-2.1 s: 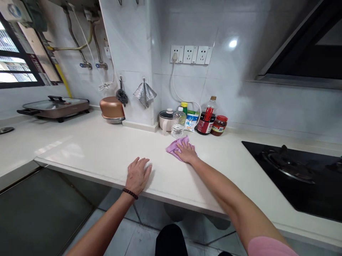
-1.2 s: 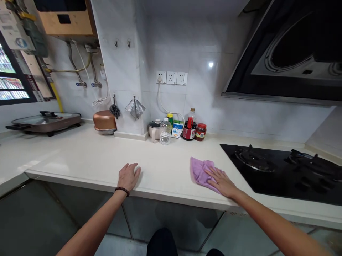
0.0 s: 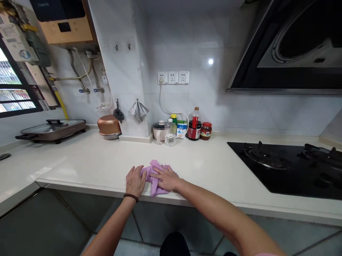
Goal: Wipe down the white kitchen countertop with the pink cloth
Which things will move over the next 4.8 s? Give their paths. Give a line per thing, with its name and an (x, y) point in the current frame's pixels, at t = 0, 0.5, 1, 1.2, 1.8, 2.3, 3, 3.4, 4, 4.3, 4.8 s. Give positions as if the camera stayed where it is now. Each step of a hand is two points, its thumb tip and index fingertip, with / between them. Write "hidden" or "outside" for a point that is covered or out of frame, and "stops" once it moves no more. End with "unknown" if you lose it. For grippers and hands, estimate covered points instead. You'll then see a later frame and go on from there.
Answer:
pink cloth: (155, 177) (227, 170) (231, 171) (231, 172) (229, 172) (231, 173) (230, 171) (230, 171) (231, 171) (230, 171) (224, 171)
clear plastic water bottle: (170, 133) (170, 133) (170, 133) (170, 133) (170, 130) (170, 130) (152, 147) (167, 154) (148, 154) (129, 158) (104, 153)
left hand: (144, 171)/(144, 167) (144, 172)/(144, 168) (147, 173)/(146, 169) (147, 174)/(147, 169) (176, 139)/(167, 135) (175, 136)/(165, 133) (158, 146)/(152, 139) (163, 157)/(169, 148) (144, 155)/(149, 148) (126, 163)/(130, 153) (111, 150)/(98, 149)
right hand: (155, 183)/(150, 175) (225, 171)/(221, 165) (229, 172)/(226, 167) stops

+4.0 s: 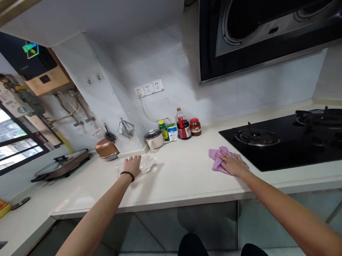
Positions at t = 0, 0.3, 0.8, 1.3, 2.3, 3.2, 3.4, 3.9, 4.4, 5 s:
pink cloth: (223, 160) (224, 160) (218, 161) (212, 162) (151, 163) (192, 151) (183, 153) (132, 164) (119, 182) (182, 163)
clear plastic water bottle: (139, 166) (122, 175) (99, 176) (88, 184) stops
left hand: (136, 168)/(140, 160) (121, 180)/(124, 169) (106, 171)/(94, 174) (101, 183)/(76, 186) (117, 190)/(116, 200) (117, 189)/(118, 198) (118, 189)/(119, 199) (119, 190)/(120, 199) (116, 190)/(120, 196) (116, 189)/(119, 196)

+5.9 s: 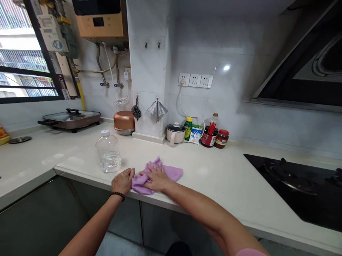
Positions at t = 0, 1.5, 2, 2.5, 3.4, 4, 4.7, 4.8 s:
pink cloth: (157, 176) (198, 153) (192, 153) (228, 155) (257, 191) (267, 202) (244, 169) (243, 168)
right hand: (141, 185)/(142, 174) (194, 151)/(196, 148) (189, 155)/(187, 151) (224, 153)/(226, 151) (251, 191)/(247, 184) (258, 203)/(252, 193) (239, 169)/(239, 166) (238, 168)/(237, 165)

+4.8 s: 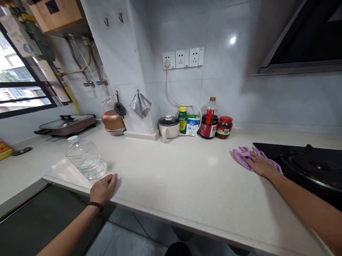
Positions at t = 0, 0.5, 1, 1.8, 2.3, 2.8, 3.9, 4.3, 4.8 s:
pink cloth: (252, 159) (255, 168) (283, 209) (254, 163) (253, 162) (251, 162) (264, 185) (236, 161) (171, 168)
right hand: (245, 160)/(245, 157) (247, 167)/(248, 162) (270, 214)/(262, 197) (246, 164)/(246, 158) unknown

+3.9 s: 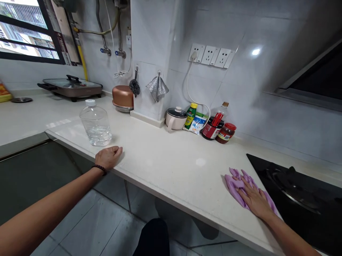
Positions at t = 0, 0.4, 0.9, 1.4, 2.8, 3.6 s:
pink cloth: (246, 190) (228, 165) (171, 156) (189, 182) (157, 160) (186, 167)
right hand: (238, 191)/(234, 182) (220, 161)/(224, 160) (162, 155)/(167, 149) (181, 188)/(179, 173) (147, 165)/(150, 154) (210, 168)/(211, 155)

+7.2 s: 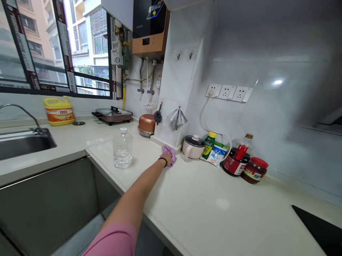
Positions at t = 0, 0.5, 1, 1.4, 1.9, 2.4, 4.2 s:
pink cloth: (169, 155) (207, 191) (208, 168) (278, 221) outside (315, 241) hidden
left hand: (172, 161)/(173, 156) (209, 208)/(213, 196) (215, 176)/(211, 169) (291, 244)/(287, 228) outside outside/(314, 243) unknown

